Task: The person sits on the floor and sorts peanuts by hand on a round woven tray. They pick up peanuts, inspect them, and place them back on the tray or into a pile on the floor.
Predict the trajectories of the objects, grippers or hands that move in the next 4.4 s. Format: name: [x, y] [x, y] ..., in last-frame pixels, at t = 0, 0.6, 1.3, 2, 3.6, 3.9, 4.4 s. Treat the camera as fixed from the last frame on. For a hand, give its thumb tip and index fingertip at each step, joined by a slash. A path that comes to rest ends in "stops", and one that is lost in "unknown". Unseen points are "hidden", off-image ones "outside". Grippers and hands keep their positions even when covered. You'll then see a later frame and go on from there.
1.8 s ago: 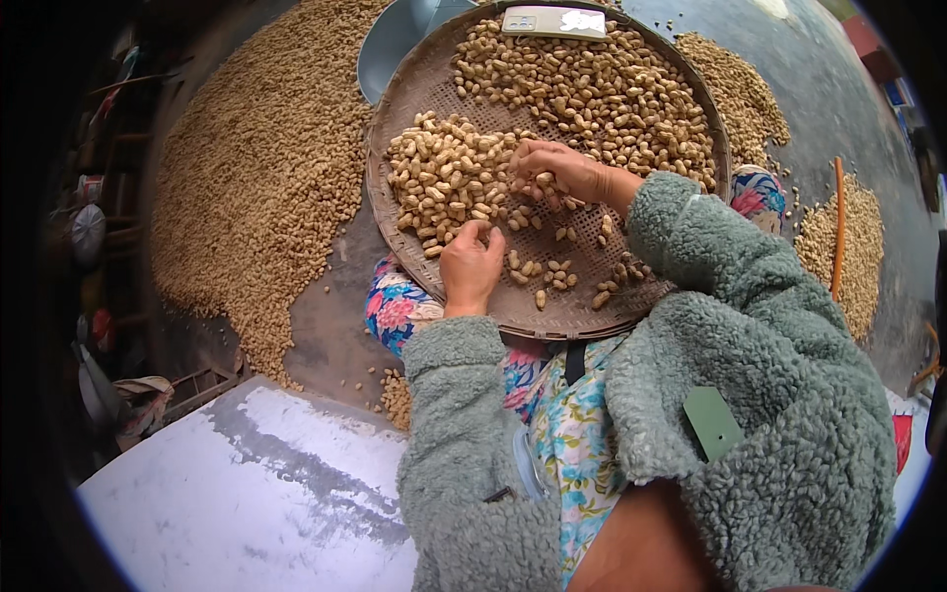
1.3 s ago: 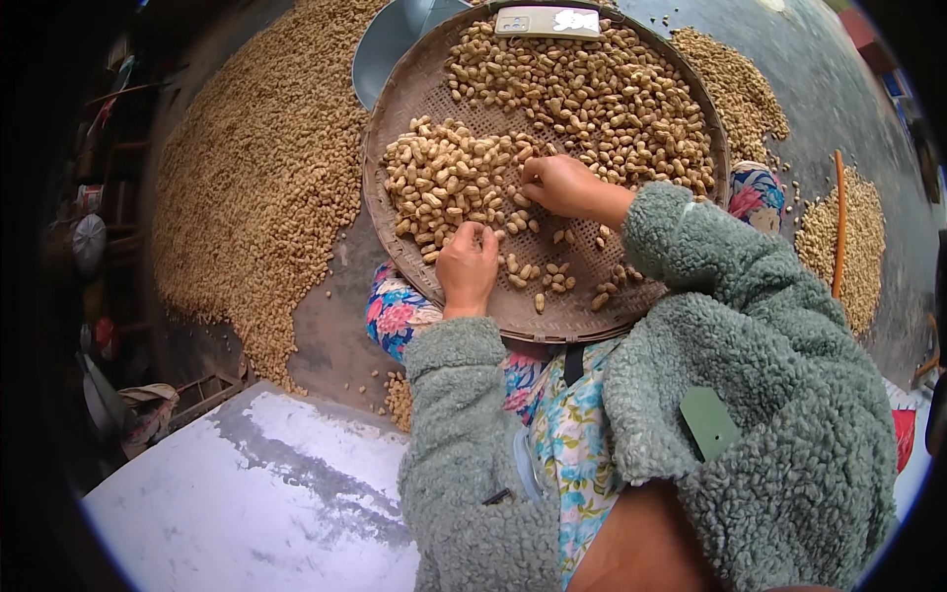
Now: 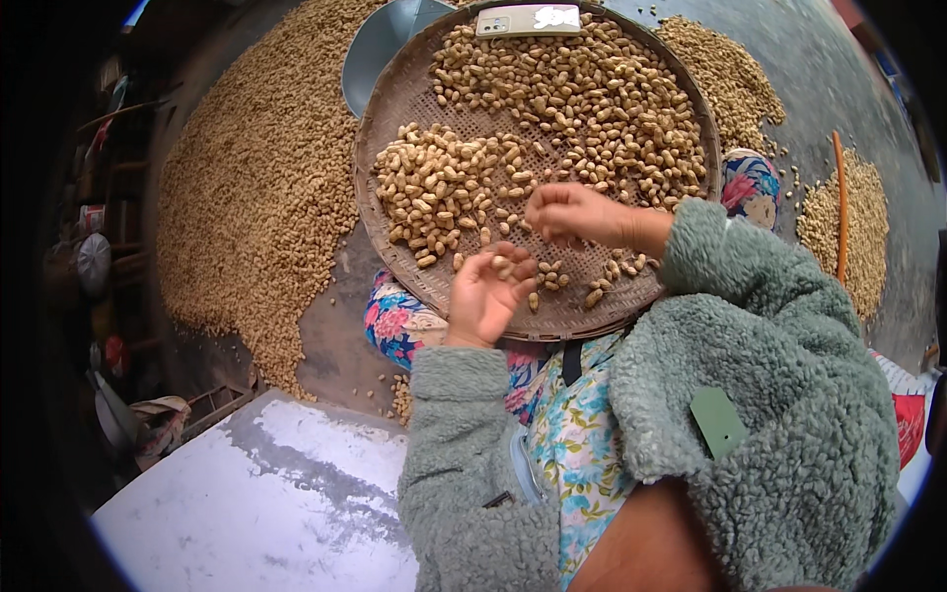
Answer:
small handful of peanuts: [505, 266] [390, 407] hidden hidden hidden hidden hidden
large handful of peanuts: hidden hidden hidden [578, 249] [577, 241] [576, 224] [582, 238]
left hand: [483, 250]/[507, 247] [366, 388]/[378, 393] [382, 302]/[373, 292] [496, 271]/[484, 272] [511, 192]/[507, 183] [527, 196]/[515, 184] [508, 189]/[509, 163]
right hand: [536, 219]/[533, 225] [476, 267]/[472, 259] [488, 238]/[488, 226] [555, 225]/[563, 247] [558, 221]/[556, 236] [567, 199]/[554, 211] [559, 217]/[556, 231]

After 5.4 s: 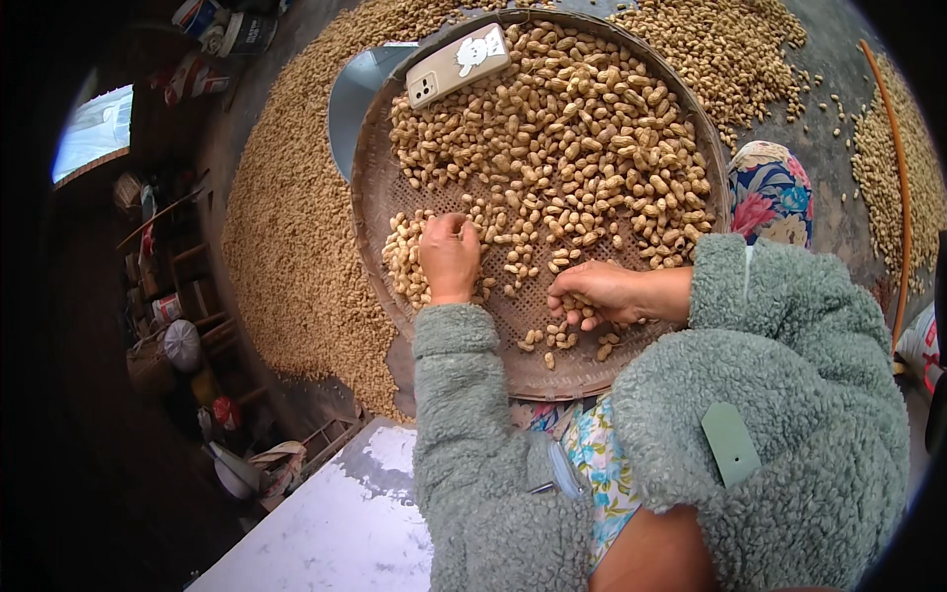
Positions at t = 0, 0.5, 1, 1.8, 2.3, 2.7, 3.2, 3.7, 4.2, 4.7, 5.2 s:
large handful of peanuts: [579, 306] [577, 306] [577, 305] [579, 279] [580, 261] [573, 284] [575, 285] [573, 276] [573, 278] [574, 278] [572, 291]
left hand: [465, 223]/[460, 218] [472, 212]/[465, 209] [450, 198]/[450, 198] [542, 301]/[542, 308] [490, 232]/[474, 210] [477, 245]/[471, 239] [488, 242]/[492, 244] [481, 260]/[475, 251] [499, 250]/[493, 245] [506, 249]/[503, 245] [487, 289]/[499, 285]
right hand: [553, 291]/[552, 305] [553, 290]/[551, 306] [553, 290]/[551, 306] [539, 290]/[552, 302] [558, 235]/[557, 259] [543, 265]/[552, 283] [546, 264]/[548, 278] [552, 256]/[554, 262] [551, 261]/[552, 268] [550, 262]/[552, 268] [549, 269]/[542, 288]

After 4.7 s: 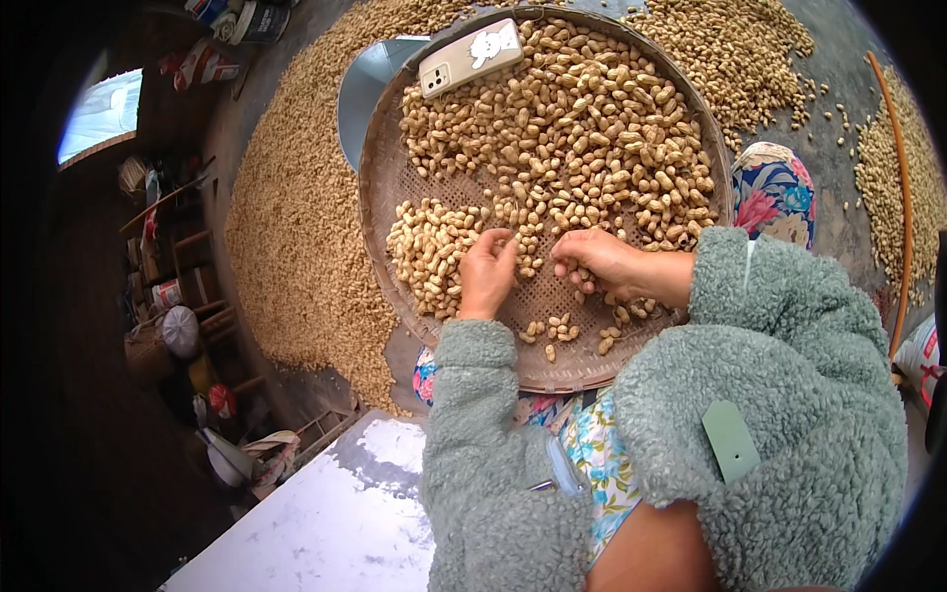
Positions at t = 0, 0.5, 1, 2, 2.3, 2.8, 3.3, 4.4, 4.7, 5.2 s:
large handful of peanuts: [577, 272] [575, 286] [581, 318] [585, 318] [585, 314] [587, 313] [583, 291] [569, 270] [572, 259] [584, 285]
left hand: [511, 242]/[507, 238] [491, 279]/[503, 276] [482, 287]/[480, 266] [484, 273]/[482, 272] [496, 259]/[497, 256] [488, 275]/[494, 263] [508, 249]/[504, 252] [542, 297]/[541, 300] [539, 295]/[540, 299] [493, 245]/[485, 241]
right hand: [555, 255]/[556, 262] [553, 262]/[545, 281] [549, 303]/[556, 321] [549, 304]/[562, 318] [551, 300]/[562, 314] [552, 303]/[563, 314] [548, 271]/[555, 286] [545, 292]/[551, 289] [553, 278]/[554, 279] [548, 268]/[545, 278]

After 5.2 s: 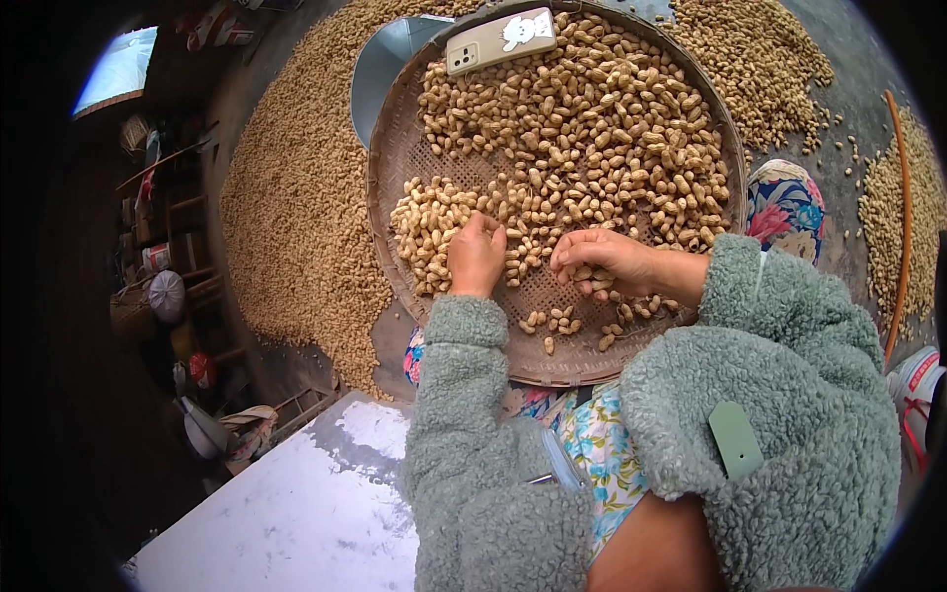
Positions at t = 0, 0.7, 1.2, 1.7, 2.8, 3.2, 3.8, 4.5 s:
large handful of peanuts: [593, 278] [581, 268] [588, 277] [589, 277] [589, 278] [588, 280] [590, 246] [591, 252]
few peanuts in shells: hidden hidden hidden [461, 212] [453, 246] [466, 253] [487, 263] [538, 286]
left hand: [499, 230]/[492, 225] [522, 242]/[526, 236] [483, 221]/[477, 219] [463, 206]/[470, 202] [449, 217]/[459, 228] [498, 245]/[496, 236] [477, 240]/[494, 241] [556, 274]/[547, 270]
right hand: [559, 257]/[555, 267] [563, 236]/[550, 257] [558, 254]/[553, 269] [559, 256]/[555, 269] [558, 255]/[555, 270] [558, 256]/[555, 273] [577, 208]/[569, 221] [566, 266]/[556, 257]

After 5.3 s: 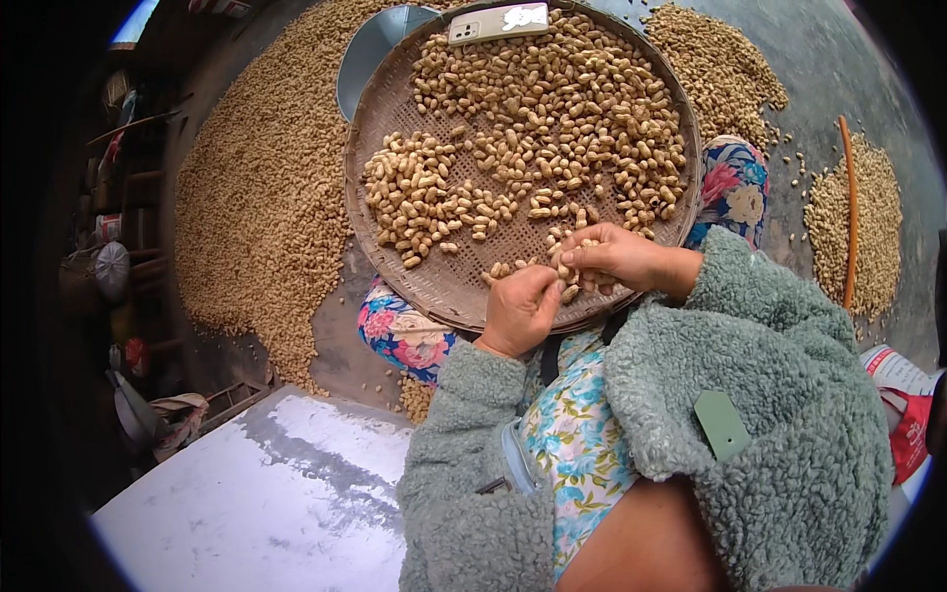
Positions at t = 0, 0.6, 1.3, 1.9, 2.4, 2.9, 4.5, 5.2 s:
large handful of peanuts: [587, 263] [546, 290] [451, 428] hidden hidden hidden hidden hidden
left hand: [561, 283]/[556, 282] [527, 268]/[545, 266] [437, 431]/[434, 422] [472, 444]/[477, 429] [357, 396]/[360, 388] [464, 239]/[459, 228] [482, 238]/[491, 245] [452, 254]/[450, 244]
right hand: [563, 254]/[558, 266] [540, 256]/[540, 247] [498, 382]/[486, 388] [518, 366]/[509, 370] [539, 283]/[513, 269] [509, 217]/[506, 216] [486, 233]/[487, 236] [456, 194]/[464, 188]

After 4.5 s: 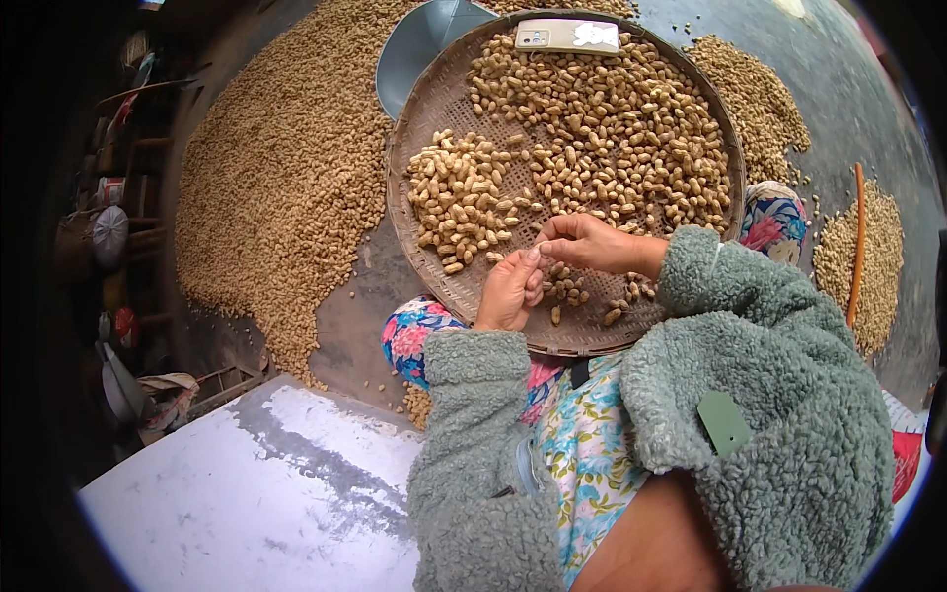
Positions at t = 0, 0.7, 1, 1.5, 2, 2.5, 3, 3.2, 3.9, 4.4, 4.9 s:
small handful of peanuts: hidden hidden hidden hidden [541, 279] [566, 304] [595, 331] [604, 333] stops
left hand: [533, 252]/[542, 260] [493, 263]/[493, 252] [487, 249]/[483, 241] [518, 241]/[516, 243] [520, 266]/[544, 255] [533, 263]/[561, 256] [608, 307]/[615, 322] [615, 309]/[622, 325] [616, 308]/[625, 313] stops
right hand: [542, 248]/[539, 250] [508, 203]/[515, 197] [512, 225]/[516, 221] [519, 213]/[524, 213] [527, 242]/[528, 235] [526, 292]/[526, 283] [522, 277]/[489, 268] [556, 281]/[536, 269] [504, 240]/[494, 226] [471, 231]/[469, 231] [514, 228]/[514, 216]

